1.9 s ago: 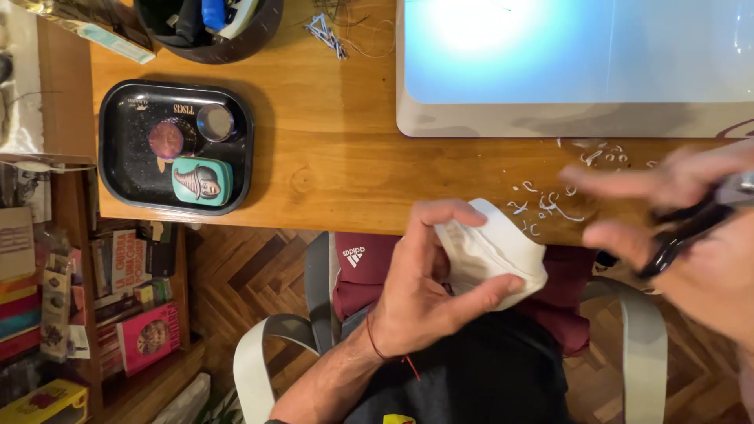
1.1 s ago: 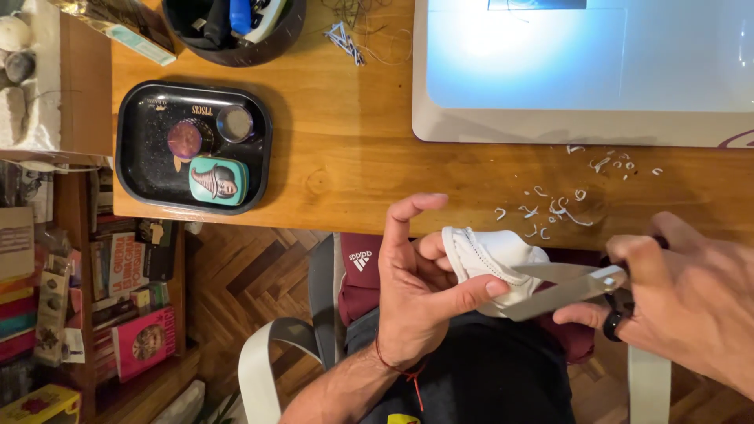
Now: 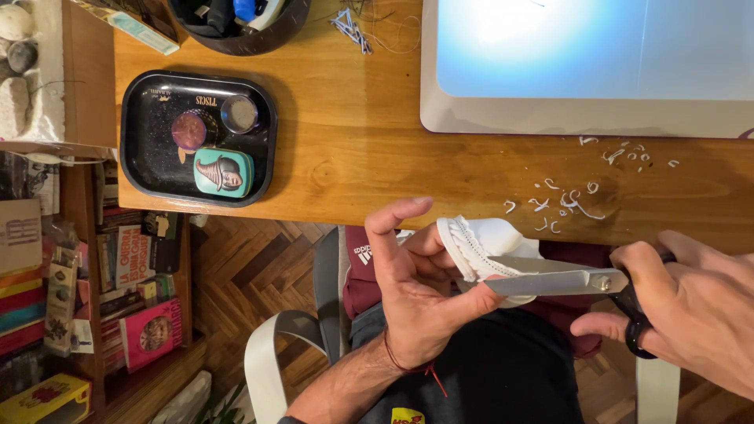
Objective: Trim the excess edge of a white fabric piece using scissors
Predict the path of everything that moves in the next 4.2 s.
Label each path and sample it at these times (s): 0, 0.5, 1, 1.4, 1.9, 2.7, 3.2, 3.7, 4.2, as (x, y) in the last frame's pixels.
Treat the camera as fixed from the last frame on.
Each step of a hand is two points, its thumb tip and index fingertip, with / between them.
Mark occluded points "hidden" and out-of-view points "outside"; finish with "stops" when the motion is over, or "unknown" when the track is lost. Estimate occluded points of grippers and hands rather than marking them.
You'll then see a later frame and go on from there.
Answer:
white fabric piece: (485, 250) (486, 247) (502, 225) (546, 258) (525, 263) (492, 257) (483, 254) (475, 252) (479, 248)
large black-handled scissors: (595, 283) (599, 282) (639, 232) (719, 233) (713, 250) (576, 279) (584, 275) (588, 279) (592, 272)
left hand: (501, 288)/(430, 216) (507, 284)/(428, 220) (523, 251)/(454, 191) (555, 300)/(508, 217) (516, 282)/(493, 231) (503, 289)/(447, 193) (494, 288)/(433, 196) (495, 286)/(433, 204) (503, 280)/(440, 202)
right hand: (571, 332)/(637, 260) (601, 310)/(644, 253) (615, 302)/(623, 265) (619, 317)/(663, 253) (577, 280)/(633, 254) (542, 327)/(596, 240) (558, 319)/(624, 250) (559, 320)/(640, 265) (568, 304)/(642, 269)

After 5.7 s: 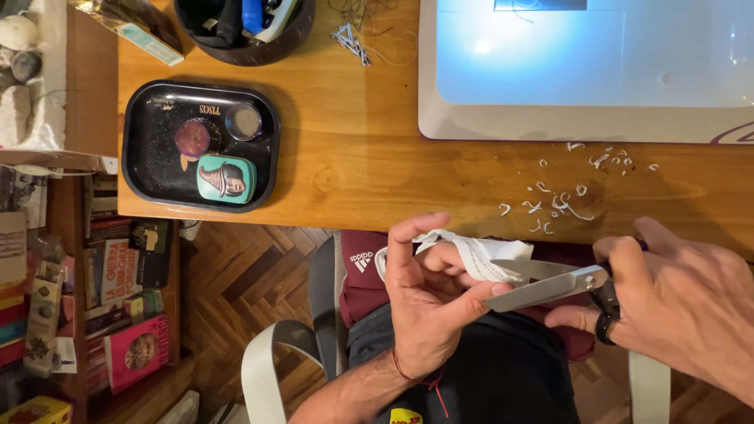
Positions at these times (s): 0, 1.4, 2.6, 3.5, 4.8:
white fabric piece: (481, 257) (483, 247) (495, 255) (460, 254) (460, 242)
large black-handled scissors: (584, 280) (582, 276) (656, 226) (575, 279) (578, 269)
left hand: (502, 290)/(443, 225) (498, 280)/(432, 250) (477, 261)/(484, 248) (490, 289)/(464, 260) (497, 269)/(469, 232)
right hand: (549, 331)/(617, 248) (558, 323)/(615, 263) (547, 268)/(604, 231) (547, 324)/(617, 253) (559, 308)/(625, 262)

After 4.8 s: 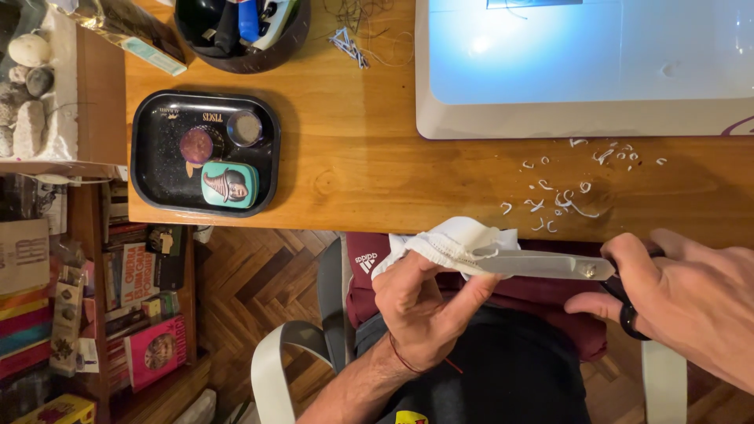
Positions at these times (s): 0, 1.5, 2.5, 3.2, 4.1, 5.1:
white fabric piece: (459, 245) (509, 241) (476, 231) (468, 234) stops
large black-handled scissors: (586, 269) (668, 205) (581, 268) (580, 267) (583, 267) (584, 274)
left hand: (498, 271)/(469, 235) (519, 274)/(509, 253) (497, 273)/(479, 235) (503, 269)/(479, 228) (499, 266)/(481, 238) (499, 271)/(474, 255)
right hand: (566, 308)/(634, 261) (559, 268)/(618, 219) (552, 318)/(610, 239) (560, 308)/(608, 246) (553, 310)/(614, 238) (560, 324)/(617, 260)

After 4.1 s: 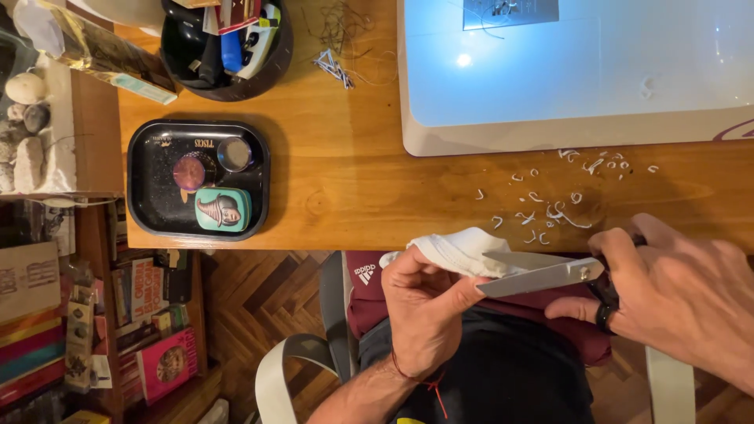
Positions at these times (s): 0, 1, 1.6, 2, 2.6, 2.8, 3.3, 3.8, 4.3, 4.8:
white fabric piece: (462, 253) (459, 252) (478, 230) (495, 241) (467, 226) (464, 241) (466, 269) (442, 259) (442, 254) (433, 257)
large black-handled scissors: (580, 272) (580, 280) (589, 250) (673, 203) (631, 203) (621, 254) (679, 266) (577, 275) (559, 280) (558, 287)
left hand: (487, 281)/(469, 252) (487, 286)/(462, 270) (499, 261)/(470, 244) (506, 276)/(485, 244) (459, 254)/(426, 195) (422, 227)/(423, 216) (478, 297)/(467, 253) (471, 297)/(435, 251) (475, 293)/(443, 244) (475, 294)/(442, 245)
right hand: (552, 317)/(611, 242) (558, 332)/(614, 266) (566, 325)/(573, 289) (551, 299)/(621, 229) (524, 266)/(580, 240) (531, 290)/(583, 266) (575, 287)/(592, 201) (554, 326)/(602, 243) (537, 335)/(594, 257) (542, 346)/(598, 267)

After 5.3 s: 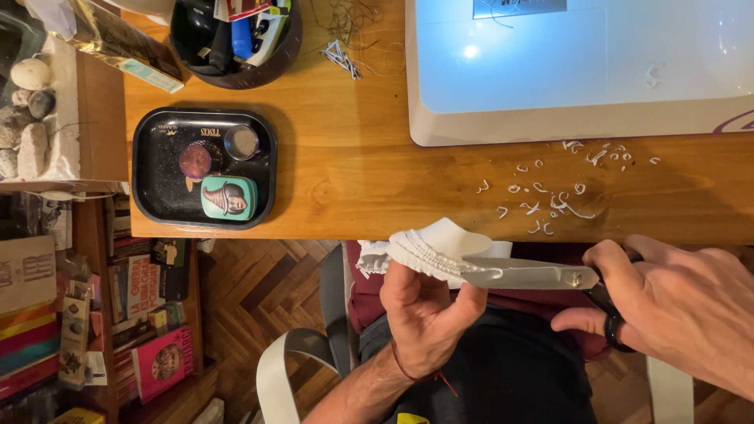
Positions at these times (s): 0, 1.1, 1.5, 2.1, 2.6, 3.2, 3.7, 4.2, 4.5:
white fabric piece: (438, 250) (474, 249) (459, 252) (455, 244) (450, 240) (439, 252) (447, 222) (452, 231) (444, 226)
large black-handled scissors: (568, 278) (645, 251) (576, 279) (569, 280) (572, 277) (576, 281) (603, 229) (582, 262) (573, 258)
left hand: (481, 280)/(449, 234) (498, 288)/(480, 244) (489, 296)/(468, 246) (487, 286)/(462, 245) (482, 284)/(456, 242) (482, 282)/(452, 237) (487, 251)/(455, 221) (465, 254)/(445, 221) (462, 254)/(441, 219)
right hand: (555, 330)/(604, 259) (543, 292)/(618, 253) (547, 326)/(605, 238) (546, 333)/(602, 246) (549, 329)/(607, 252) (555, 330)/(609, 257) (573, 306)/(591, 276) (554, 311)/(605, 234) (547, 312)/(616, 240)

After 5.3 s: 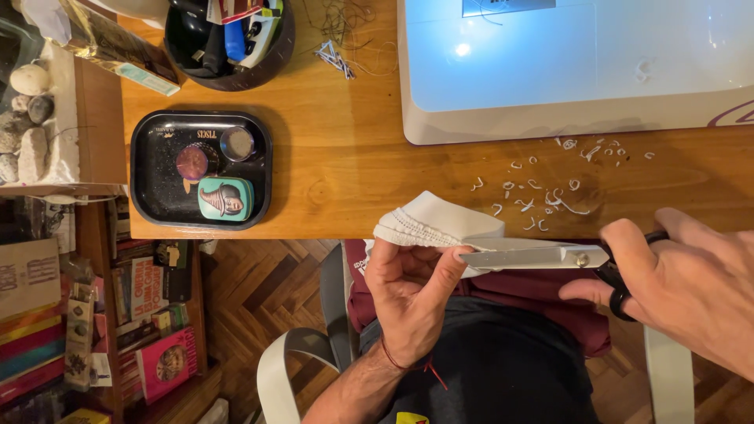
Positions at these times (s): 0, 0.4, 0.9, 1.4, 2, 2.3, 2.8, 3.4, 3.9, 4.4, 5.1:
white fabric piece: (438, 225) (440, 224) (447, 237) (444, 239) (432, 243) (424, 251) (438, 228) (491, 243) (453, 261) (449, 258) (445, 249)
large black-handled scissors: (577, 257) (577, 254) (584, 265) (579, 266) (575, 267) (576, 271) (569, 252) (695, 220) (559, 284) (548, 281) (559, 271)
left hand: (463, 253)/(435, 221) (467, 252)/(437, 219) (470, 264)/(453, 231) (476, 280)/(451, 235) (470, 270)/(439, 232) (469, 279)/(431, 240) (485, 251)/(452, 217) (502, 262)/(495, 239) (470, 289)/(452, 262) (475, 295)/(453, 254) (481, 277)/(458, 244)
right hand: (557, 298)/(643, 255) (564, 294)/(629, 249) (557, 316)/(618, 243) (554, 304)/(644, 252) (557, 309)/(637, 255) (557, 308)/(641, 264) (560, 305)/(622, 253) (578, 281)/(641, 236) (513, 330)/(573, 277) (530, 323)/(588, 250) (566, 311)/(614, 251)

